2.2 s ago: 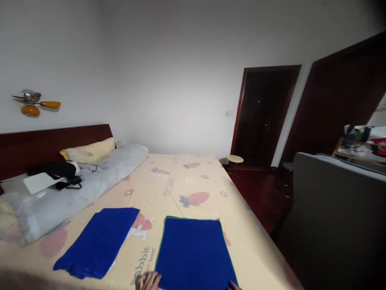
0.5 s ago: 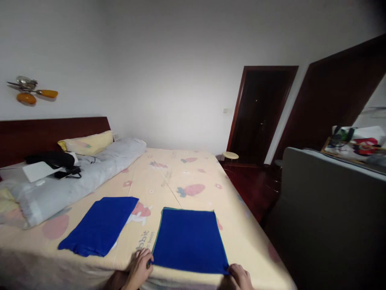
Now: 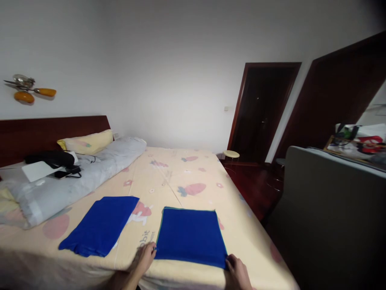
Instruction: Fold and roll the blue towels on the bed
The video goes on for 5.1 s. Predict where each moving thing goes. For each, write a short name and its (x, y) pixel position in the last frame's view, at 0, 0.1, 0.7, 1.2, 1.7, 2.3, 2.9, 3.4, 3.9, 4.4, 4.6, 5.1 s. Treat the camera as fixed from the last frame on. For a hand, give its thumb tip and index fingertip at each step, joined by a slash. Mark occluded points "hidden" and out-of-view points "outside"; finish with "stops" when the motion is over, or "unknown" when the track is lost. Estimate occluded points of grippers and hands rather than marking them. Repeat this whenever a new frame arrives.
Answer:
left hand: (152, 252)/(157, 250) (152, 253)/(158, 247) (180, 274)/(187, 256) (160, 267)/(167, 252) (154, 256)/(163, 252) (149, 266)/(154, 263) unknown
right hand: (227, 259)/(226, 263) (227, 261)/(225, 260) (200, 272)/(194, 260) (224, 278)/(218, 262) (229, 270)/(221, 261) (233, 272)/(229, 270) (227, 258)/(225, 257) (212, 265)/(204, 256) (215, 276)/(211, 257) (229, 267)/(219, 255) (230, 272)/(223, 263) (228, 258)/(228, 263)

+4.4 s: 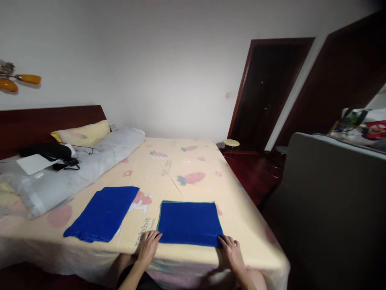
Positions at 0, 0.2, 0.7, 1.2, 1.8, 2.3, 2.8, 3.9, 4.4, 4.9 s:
blue towel with green trim: (189, 222) (189, 226) (189, 227) (189, 225) (190, 225) (189, 225) (188, 230) stops
left hand: (154, 242)/(164, 234) (152, 245)/(160, 241) (152, 237)/(155, 230) (183, 252)/(191, 234) (160, 246)/(166, 232) (154, 238)/(162, 235) (151, 235)/(155, 230) (154, 242)/(160, 232) (154, 235)/(157, 232) (155, 231)/(158, 221)
right hand: (226, 247)/(217, 236) (226, 251)/(220, 244) (225, 239)/(225, 243) (196, 247)/(192, 238) (225, 251)/(219, 240) (227, 244)/(221, 239) (225, 240)/(223, 237) (224, 247)/(218, 236) (223, 238)/(220, 236) (220, 231)/(215, 225)

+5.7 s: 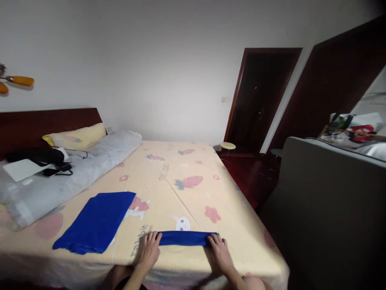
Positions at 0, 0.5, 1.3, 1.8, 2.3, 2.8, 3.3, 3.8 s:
blue towel with green trim: (185, 238) (185, 237) (189, 219) (191, 233) (218, 202) (248, 175) (257, 226) (256, 221)
left hand: (155, 247)/(161, 234) (150, 246)/(157, 233) (171, 249)/(173, 234) unknown
right hand: (214, 248)/(207, 238) (221, 246)/(215, 237) (203, 201)/(197, 190) (197, 213)/(188, 199) (233, 174)/(224, 171) (262, 188)/(253, 182) (285, 273)/(266, 258) (276, 237)/(275, 233)

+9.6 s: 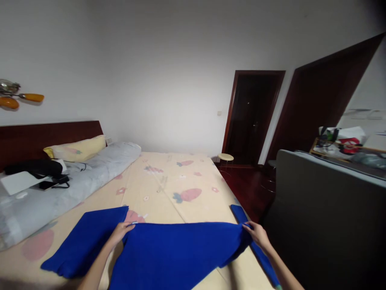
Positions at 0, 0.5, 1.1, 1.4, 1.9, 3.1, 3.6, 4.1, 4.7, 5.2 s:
plain blue towel with white tag: (178, 253) (189, 204) (187, 242) (187, 243) (186, 246) (187, 246) hidden hidden (186, 256) (186, 256)
left hand: (135, 226)/(136, 228) (138, 185)/(137, 186) (133, 258)/(132, 258) unknown
right hand: (242, 225)/(243, 226) (244, 189)/(242, 188) (256, 271)/(250, 265) unknown

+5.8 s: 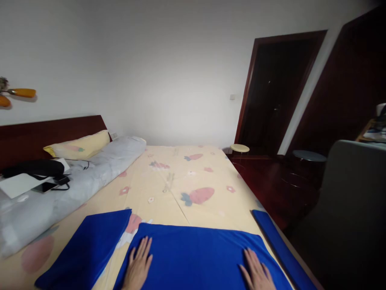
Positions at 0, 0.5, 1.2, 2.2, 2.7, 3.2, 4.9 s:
left hand: (151, 256)/(153, 240) (166, 237)/(165, 225) (154, 233)/(150, 220) (154, 264)/(153, 246) unknown
right hand: (240, 270)/(240, 252) (220, 246)/(223, 232) (242, 244)/(246, 232) unknown

